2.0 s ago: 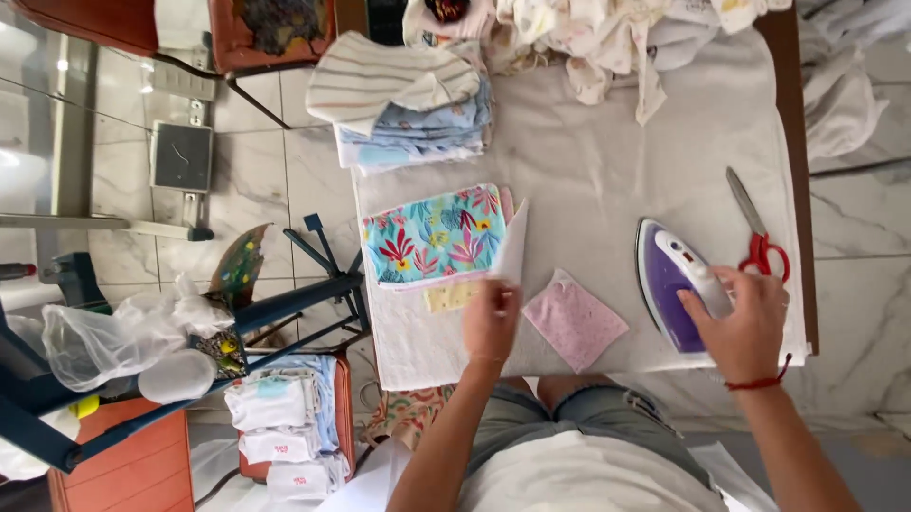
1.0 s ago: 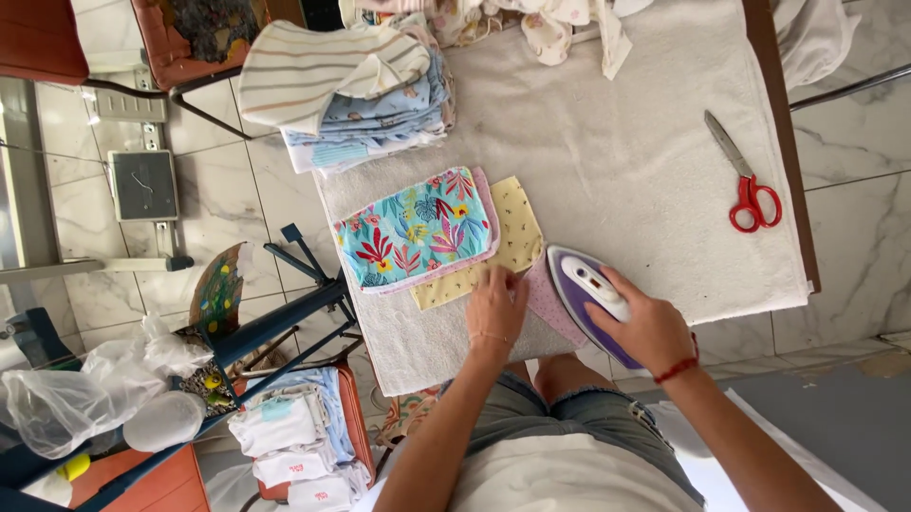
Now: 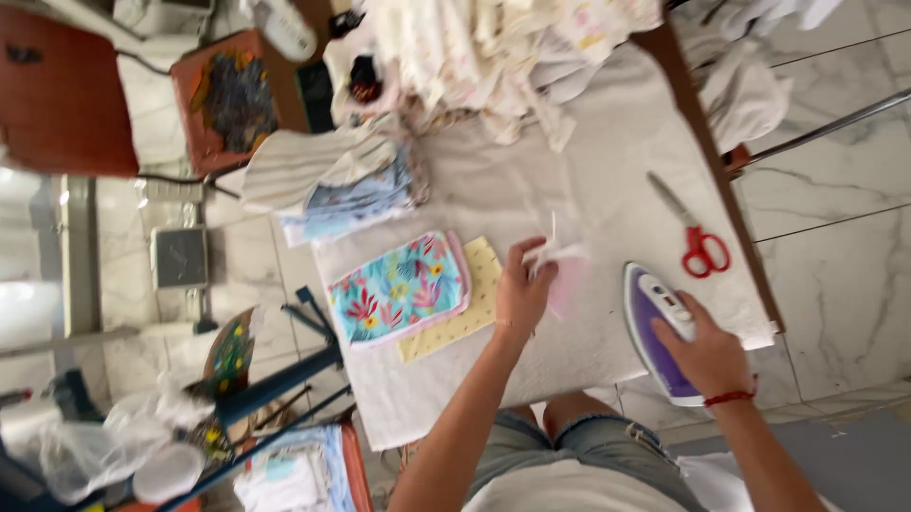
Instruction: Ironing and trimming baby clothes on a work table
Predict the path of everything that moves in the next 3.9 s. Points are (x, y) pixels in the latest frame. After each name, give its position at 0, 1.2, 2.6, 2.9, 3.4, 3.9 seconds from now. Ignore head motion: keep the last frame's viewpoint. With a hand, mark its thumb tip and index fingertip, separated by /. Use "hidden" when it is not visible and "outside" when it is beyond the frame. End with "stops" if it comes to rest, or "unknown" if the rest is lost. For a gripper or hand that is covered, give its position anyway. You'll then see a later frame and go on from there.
purple and white iron: (663, 330) (661, 270) (656, 258) (671, 266) (665, 264) (664, 272)
small pink square cloth: (561, 273) (652, 145) stops
stack of turquoise floral and yellow cloths: (411, 293) (544, 175) (680, 147) stops
white cloth with rainbow and animal print: hidden hidden outside (732, 76) (670, 98) (670, 98)
pink bandana bib: hidden outside outside outside outside (656, 21)
left hand: (550, 267)/(546, 244) (549, 195)/(533, 175) outside outside outside (538, 98)/(536, 73)
right hand: (658, 322)/(678, 295) (655, 269)/(670, 240) (652, 269)/(671, 239) (663, 269)/(678, 242) (659, 271)/(677, 242) (652, 274)/(686, 236)

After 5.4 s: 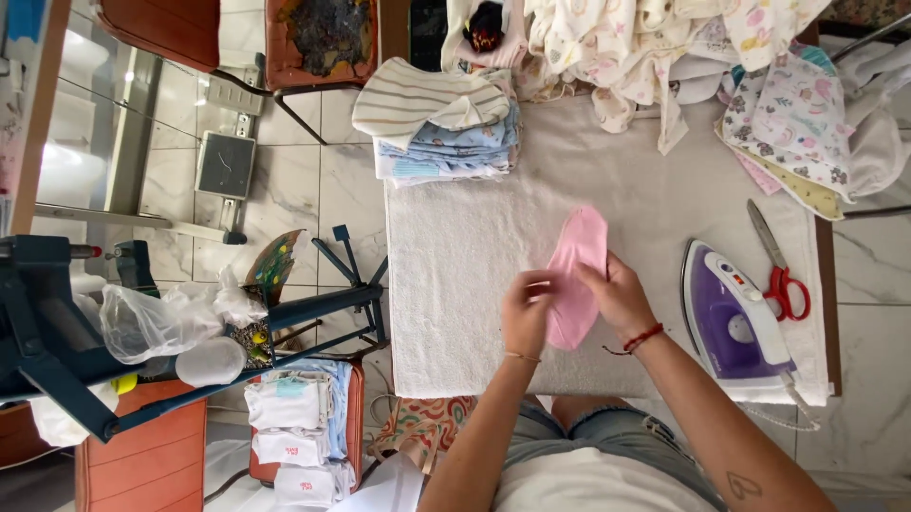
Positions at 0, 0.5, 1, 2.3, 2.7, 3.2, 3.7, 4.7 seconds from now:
purple and white iron: (732, 316) (732, 316) (732, 316) (720, 313) (720, 314) (637, 367) (645, 350) (594, 341)
pink bandana bib: (575, 279) (565, 301) (566, 307) (567, 307) (569, 306) (572, 305) (562, 314) (552, 302)
left hand: (552, 296)/(553, 274) (526, 306)/(527, 306) (540, 336)/(520, 332) (560, 371)/(562, 371) (582, 354)/(570, 342) (543, 293)/(515, 281) (515, 300)/(501, 303) (496, 269)/(494, 265)
right hand: (580, 265)/(580, 254) (601, 299)/(606, 290) (674, 327)/(678, 314) (722, 297)/(750, 290) (719, 296)/(748, 288) (625, 381)/(624, 345) (627, 366)/(627, 330) (574, 353)/(582, 316)

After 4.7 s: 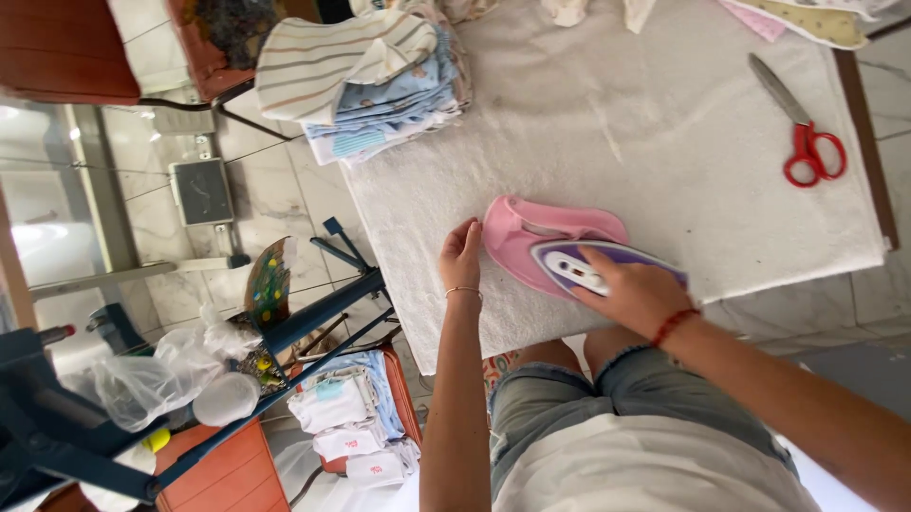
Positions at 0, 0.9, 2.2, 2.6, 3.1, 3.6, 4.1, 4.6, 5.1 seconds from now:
purple and white iron: (598, 272) (610, 282) (608, 276) (643, 252) (658, 267) (634, 199) (669, 261) (668, 236) (600, 178)
pink bandana bib: (541, 243) (561, 244) (596, 225) (582, 230) (588, 215) (583, 215) (589, 204) (586, 208) (572, 219)
left hand: (475, 225)/(473, 220) (556, 222)/(544, 201) (605, 178)/(605, 172) (597, 162)/(596, 150) (573, 175)/(543, 162) (547, 182)/(547, 182) (569, 243)/(560, 246) (575, 238)/(549, 217) (536, 191)/(516, 188)
right hand: (579, 292)/(578, 249) (590, 304)/(588, 261) (589, 299)/(589, 254) (624, 244)/(652, 219) (636, 263)/(663, 233) (614, 195)/(628, 161) (658, 273)/(662, 233) (652, 243)/(659, 206) (580, 173)/(595, 136)

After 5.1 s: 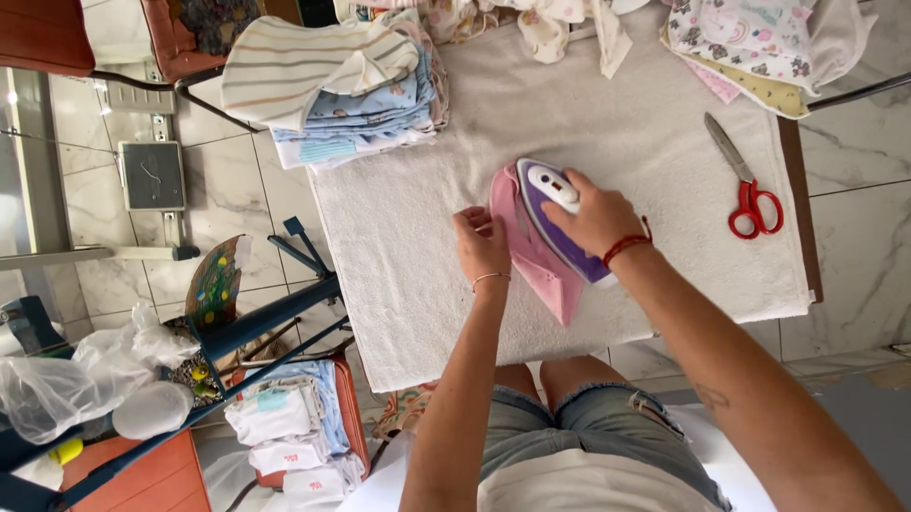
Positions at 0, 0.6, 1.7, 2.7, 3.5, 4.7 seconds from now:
purple and white iron: (561, 213) (565, 227) (510, 308) (662, 295) (666, 287) (650, 332)
pink bandana bib: (532, 250) (524, 250) (521, 243) (501, 250) (490, 283) (466, 275)
left hand: (500, 219)/(481, 213) (480, 223)/(492, 211) (475, 209)/(458, 184) (571, 315)/(536, 294) (459, 336)/(454, 306) (412, 284)/(363, 252)
right hand: (542, 207)/(559, 173) (545, 223)/(565, 193) (504, 318)/(504, 271) (669, 284)/(675, 250) (661, 267)/(665, 232) (572, 245)/(566, 219)

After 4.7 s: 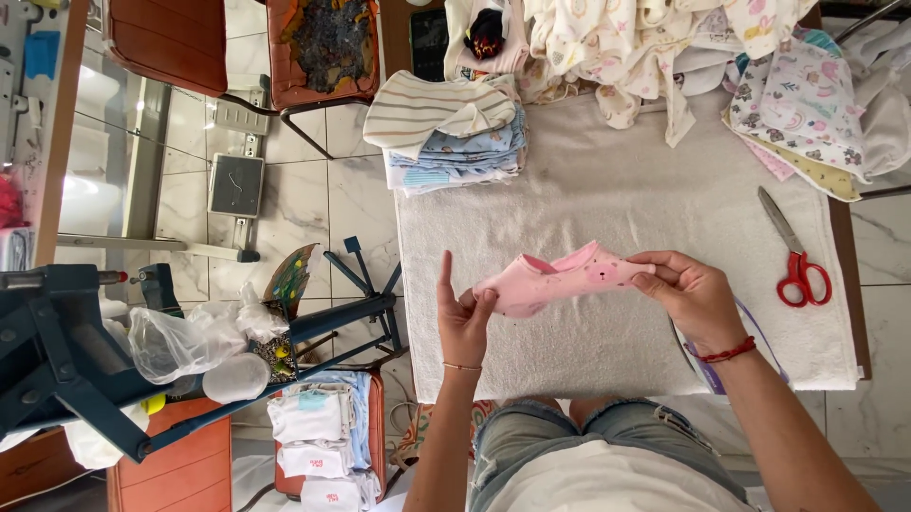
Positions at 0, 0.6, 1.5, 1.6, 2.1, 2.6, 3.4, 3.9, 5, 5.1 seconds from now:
purple and white iron: (719, 356) (719, 356) (622, 300) (585, 291) (674, 304) (730, 316) stops
pink bandana bib: (558, 280) (552, 268) (552, 257) (552, 257) (552, 257) (562, 261) (420, 73) (423, 87) (428, 141) (428, 141)
cream printed baby onesie: hidden hidden hidden hidden hidden hidden outside outside (597, 303) (565, 298)
left hand: (488, 295)/(448, 262) (517, 300)/(490, 273) (525, 361)/(532, 357) (517, 352)/(523, 348) (505, 276)/(485, 262) (522, 270)/(508, 250) (388, 78)/(343, 37) (467, 85)/(413, 30) (569, 319)/(576, 279) (537, 329)/(557, 279)
right hand: (636, 278)/(632, 255) (619, 274)/(625, 236) (614, 310)/(617, 277) (571, 304)/(563, 277) (665, 300)/(672, 270) (612, 248)/(619, 212) (472, 48)/(476, 49) outside (699, 356)/(655, 223) (615, 403)/(590, 319)

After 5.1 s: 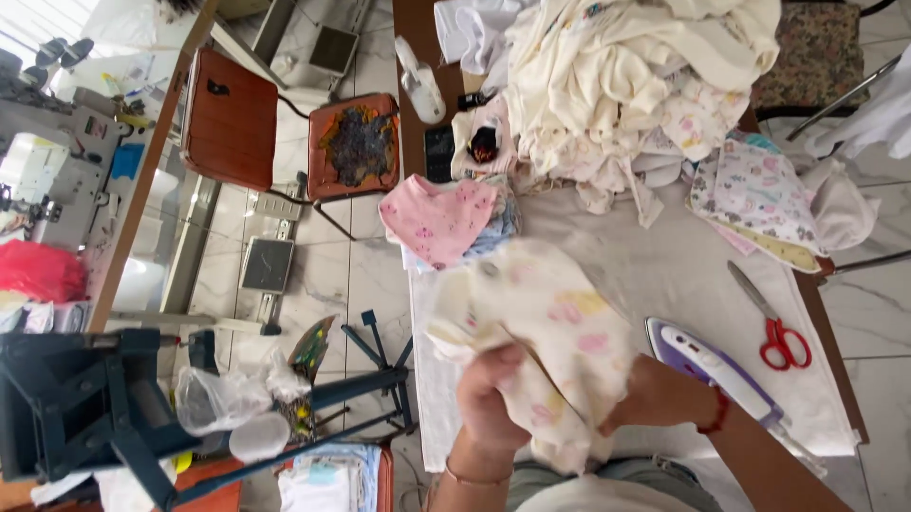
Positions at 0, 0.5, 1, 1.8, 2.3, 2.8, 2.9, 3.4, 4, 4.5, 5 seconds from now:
purple and white iron: (712, 373) (712, 373) (712, 373) (712, 373) (679, 371) (663, 332) (595, 333) (520, 341) (512, 370) (449, 407) (436, 411)
cream printed baby onesie: (541, 341) (595, 451) (580, 340) (508, 352) (514, 349) (511, 358) (511, 358) (497, 365) (483, 364) stops
left hand: (514, 359)/(528, 321) (433, 418)/(517, 456) (406, 318)/(410, 334) (410, 325)/(400, 314) (613, 389)/(617, 387) (645, 433)/(659, 421) (563, 400)/(568, 398) (445, 443)/(443, 456) (432, 449)/(426, 460) (429, 454)/(427, 464) (433, 454)/(431, 465)
right hand: (595, 438)/(572, 366) (705, 429)/(728, 415) (782, 310)/(770, 305) (640, 300)/(635, 288) (674, 373)/(703, 340) (671, 351)/(673, 310) (600, 342)/(597, 310) (521, 349)/(513, 324) (521, 381)/(508, 354) (449, 428)/(429, 404) (433, 432)/(413, 406)

